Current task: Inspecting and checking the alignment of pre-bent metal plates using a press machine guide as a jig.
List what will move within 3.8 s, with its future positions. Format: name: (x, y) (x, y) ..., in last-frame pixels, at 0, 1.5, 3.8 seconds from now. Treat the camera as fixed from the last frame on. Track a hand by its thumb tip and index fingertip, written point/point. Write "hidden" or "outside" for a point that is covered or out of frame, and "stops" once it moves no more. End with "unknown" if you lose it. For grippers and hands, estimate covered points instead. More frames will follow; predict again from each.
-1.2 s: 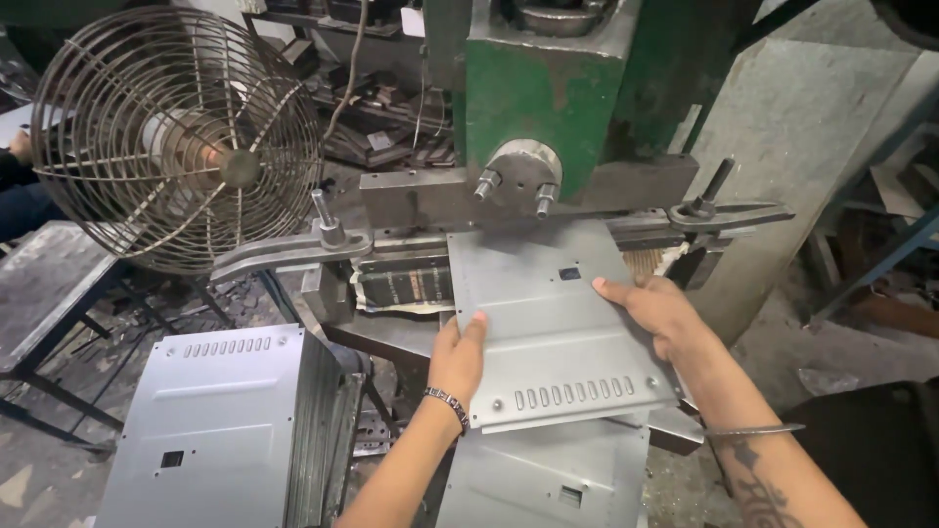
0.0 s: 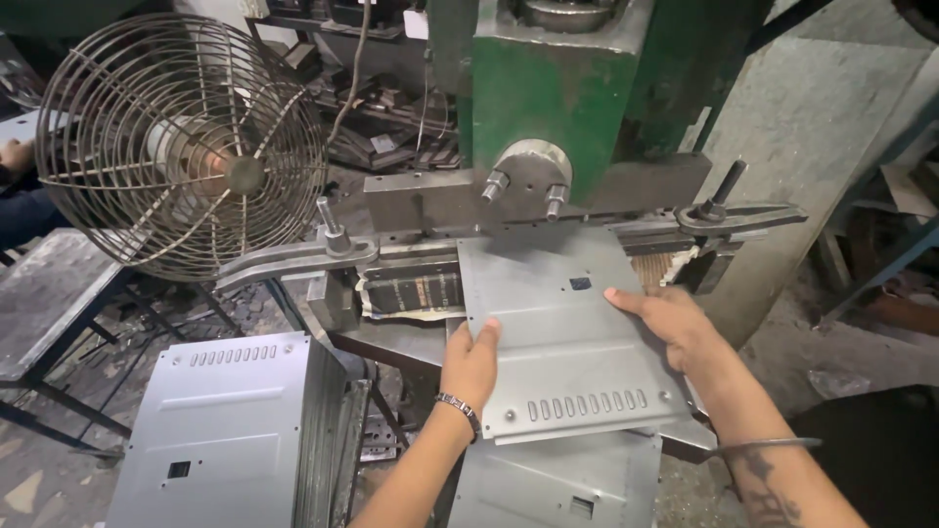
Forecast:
grey vented metal plate: (569, 331) (553, 466) outside
left hand: (492, 321)/(497, 320) (466, 481)/(447, 462) (437, 519)/(458, 487)
right hand: (612, 294)/(614, 301) (615, 508)/(643, 500) unknown

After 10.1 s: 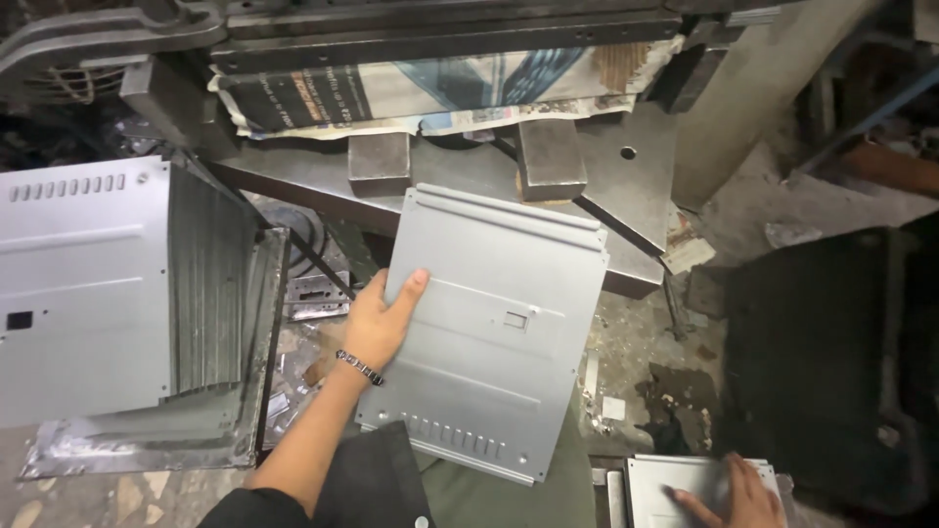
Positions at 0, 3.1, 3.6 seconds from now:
left hand: (422, 273)/(412, 277) (435, 275)/(427, 276) (435, 259)/(435, 269)

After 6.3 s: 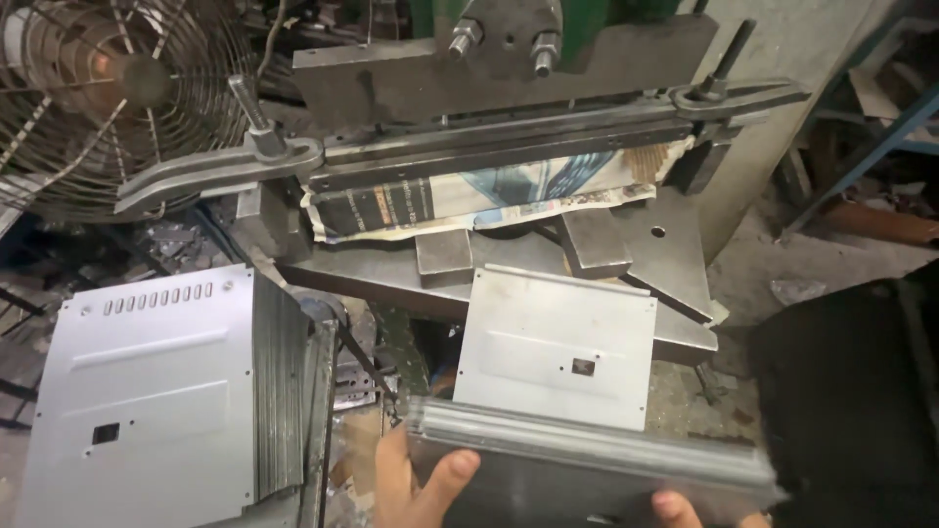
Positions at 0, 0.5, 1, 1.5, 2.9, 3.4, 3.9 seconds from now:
stack of bent metal plates: (580, 472) (672, 352) (650, 347) (645, 228) hidden hidden hidden
left hand: (468, 467)/(448, 416) (515, 352)/(500, 297) (511, 364)/(517, 270) (531, 210)/(476, 106) unknown

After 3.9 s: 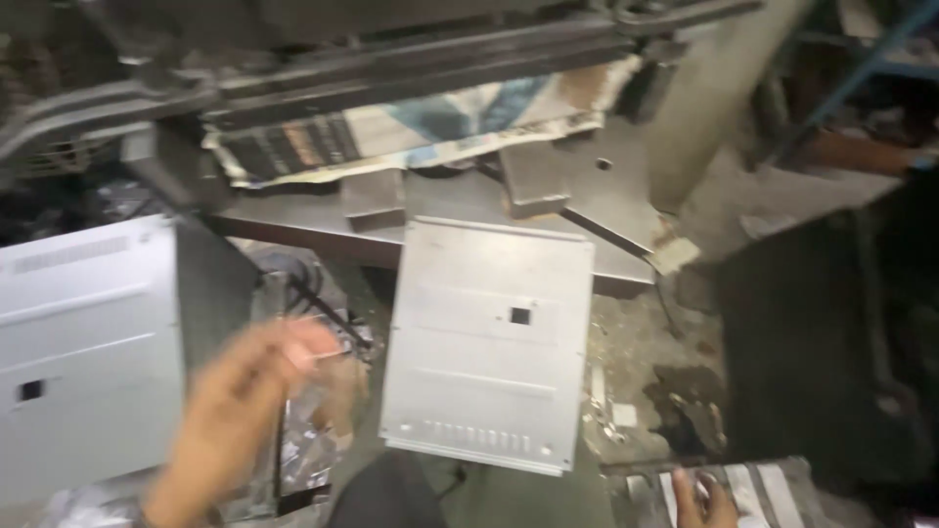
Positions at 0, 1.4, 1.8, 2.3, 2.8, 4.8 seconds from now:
grey vented metal plate: (85, 359) (143, 339) (146, 338) (136, 346) (93, 443) hidden
grey vented metal plate: hidden hidden hidden hidden (150, 294) (69, 339)
left hand: (301, 356)/(311, 335) outside outside outside outside (176, 273)/(93, 247)
right hand: (674, 457)/(680, 456) (131, 471)/(206, 401) (58, 474)/(173, 407) outside/(105, 428) (382, 385)/(379, 370) unknown

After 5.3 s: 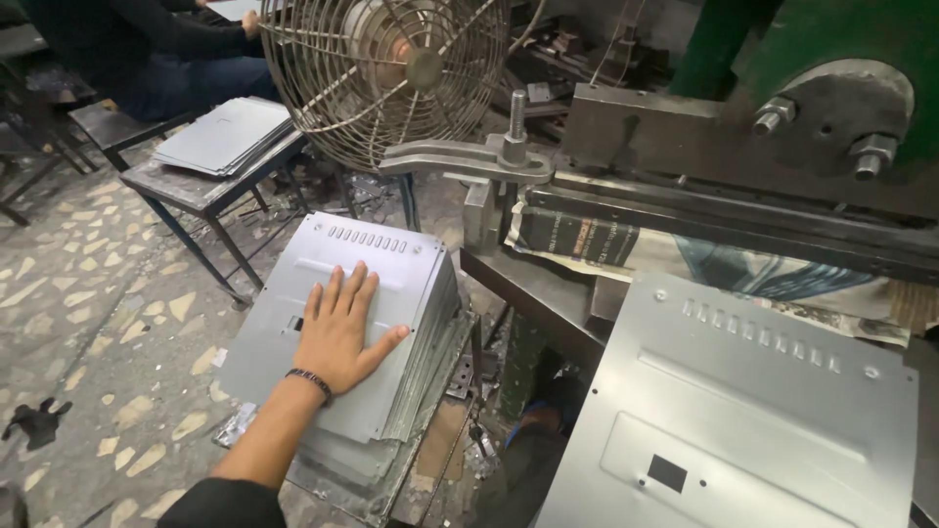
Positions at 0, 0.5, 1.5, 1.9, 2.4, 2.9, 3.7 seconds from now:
grey vented metal plate: hidden (721, 415) (771, 340) (774, 343) (687, 450) (749, 338) (748, 337)
left hand: (401, 332)/(369, 273) (404, 331)/(371, 272) (687, 294)/(701, 292) (685, 307)/(690, 304) (639, 390)/(650, 332) (649, 240)/(641, 274) (653, 234)/(646, 263)

